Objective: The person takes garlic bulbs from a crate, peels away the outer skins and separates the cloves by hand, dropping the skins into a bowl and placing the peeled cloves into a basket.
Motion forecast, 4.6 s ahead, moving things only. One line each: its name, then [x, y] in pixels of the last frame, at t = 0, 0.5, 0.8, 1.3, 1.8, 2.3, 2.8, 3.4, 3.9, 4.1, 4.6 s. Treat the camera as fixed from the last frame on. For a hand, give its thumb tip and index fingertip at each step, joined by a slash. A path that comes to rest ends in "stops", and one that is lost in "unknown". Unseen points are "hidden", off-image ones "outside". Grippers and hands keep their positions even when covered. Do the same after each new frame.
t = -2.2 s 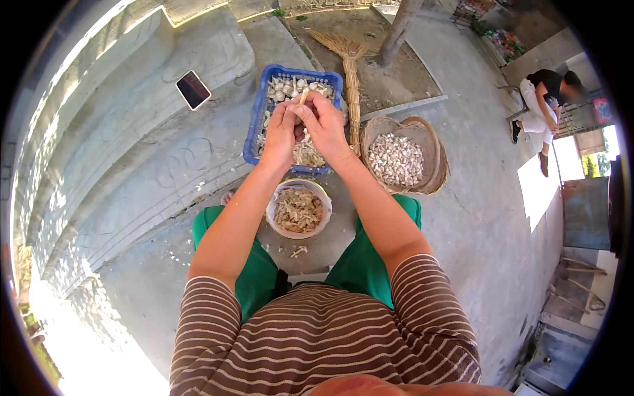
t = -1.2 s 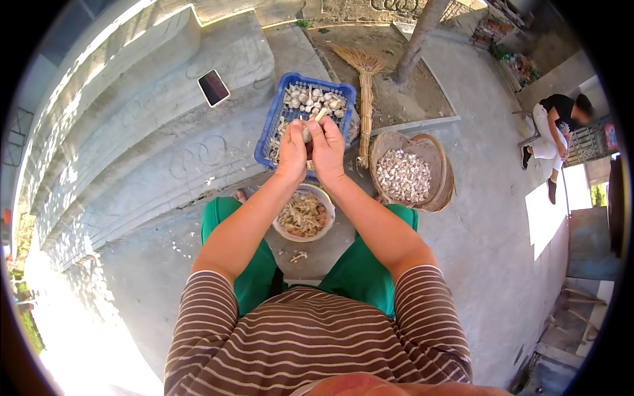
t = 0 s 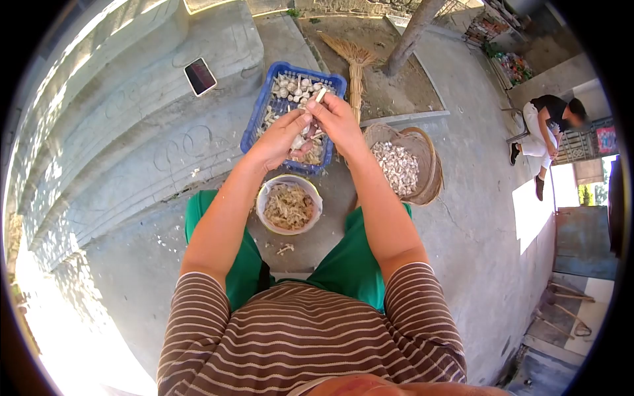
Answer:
garlic bulb with stalk: [302, 135] [292, 130] [289, 124] [293, 118] [300, 112] [298, 109] [294, 108] [300, 109] stops
left hand: [309, 113]/[314, 124] [286, 101]/[302, 116] [276, 100]/[294, 107] [288, 105]/[295, 105] [295, 109]/[301, 111] [292, 106]/[300, 106] [289, 106]/[298, 105] [295, 106]/[300, 106] [293, 106]/[300, 108] [293, 104]/[298, 104] [300, 110]/[304, 110]
right hand: [311, 101]/[307, 106] [312, 100]/[308, 104] [317, 97]/[322, 90] [297, 115]/[300, 112] [298, 121]/[309, 114] [297, 114]/[306, 112] [302, 110]/[301, 109] [300, 115]/[310, 110] [306, 114]/[310, 109] [320, 104]/[316, 98] [300, 107]/[305, 103]

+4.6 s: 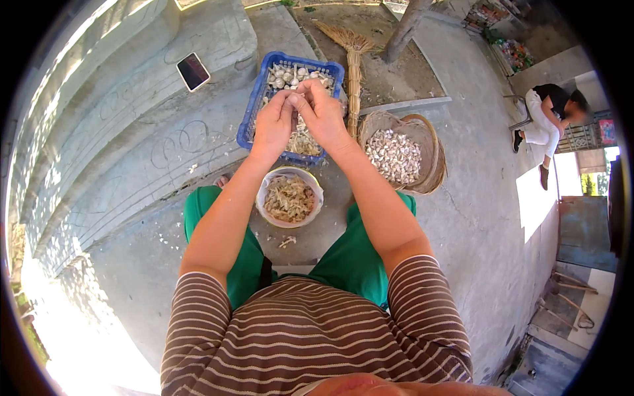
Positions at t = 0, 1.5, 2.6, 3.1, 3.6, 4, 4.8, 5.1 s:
garlic bulb with stalk: [293, 102] [300, 96] [300, 103] [300, 104] [296, 107] [311, 106] [314, 113] [310, 105]
left hand: [294, 100]/[299, 100] [299, 97]/[302, 98] [298, 96]/[301, 102] [295, 88]/[301, 105] [292, 100]/[297, 95] [309, 105]/[311, 98] [308, 110]/[310, 110] [303, 104]/[305, 102]
right hand: [293, 98]/[299, 93] [306, 93]/[301, 88] [301, 97]/[294, 99] [302, 104]/[300, 98] [381, 118]/[383, 112] [324, 109]/[326, 97] [318, 101]/[317, 106] [318, 93]/[322, 90]

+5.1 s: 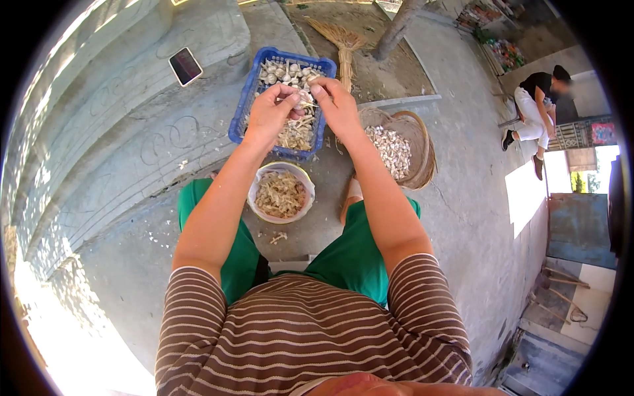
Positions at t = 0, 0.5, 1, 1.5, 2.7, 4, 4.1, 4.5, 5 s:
left hand: [299, 96]/[300, 95] [301, 94]/[297, 95] [306, 93]/[305, 99] [291, 89]/[297, 98] [294, 81]/[301, 88] [294, 83]/[300, 90] [297, 84]/[304, 90] [269, 74]/[302, 82] [302, 92]/[306, 86]
right hand: [314, 86]/[318, 84] [308, 93]/[312, 87] [317, 90]/[311, 90] [321, 84]/[311, 86] [310, 89]/[312, 90] [314, 85]/[307, 84] [299, 92]/[297, 86] [327, 84]/[322, 81] [309, 91]/[312, 94]

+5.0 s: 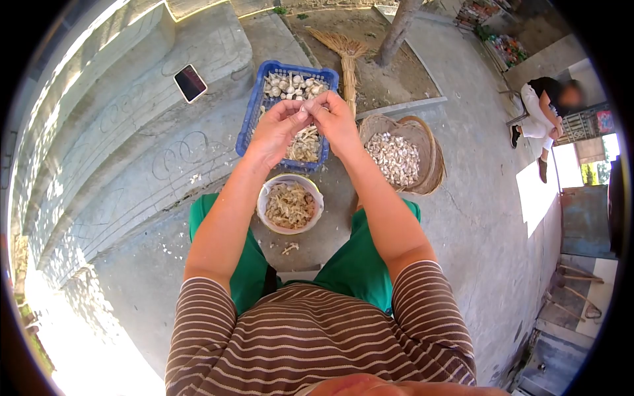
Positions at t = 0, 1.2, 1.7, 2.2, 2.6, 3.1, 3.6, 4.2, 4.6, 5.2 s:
small garlic bulb: hidden hidden hidden hidden hidden hidden [299, 106] [293, 106] [284, 99] [287, 100]
left hand: [300, 107]/[304, 101] [298, 111]/[300, 107] [304, 114]/[305, 116] [307, 117]/[307, 113] [269, 102]/[268, 93] [260, 93]/[260, 88] [259, 93]/[262, 85] [287, 110]/[288, 103] [282, 106]/[280, 97] [279, 99]/[287, 99]
right hand: [307, 105]/[311, 108] [297, 111]/[307, 109] [303, 111]/[310, 115] [309, 109]/[304, 109] [371, 123]/[374, 121] [310, 117]/[308, 113] [303, 108]/[301, 105] [299, 93]/[291, 101] [285, 102]/[278, 92] [291, 110]/[283, 90]

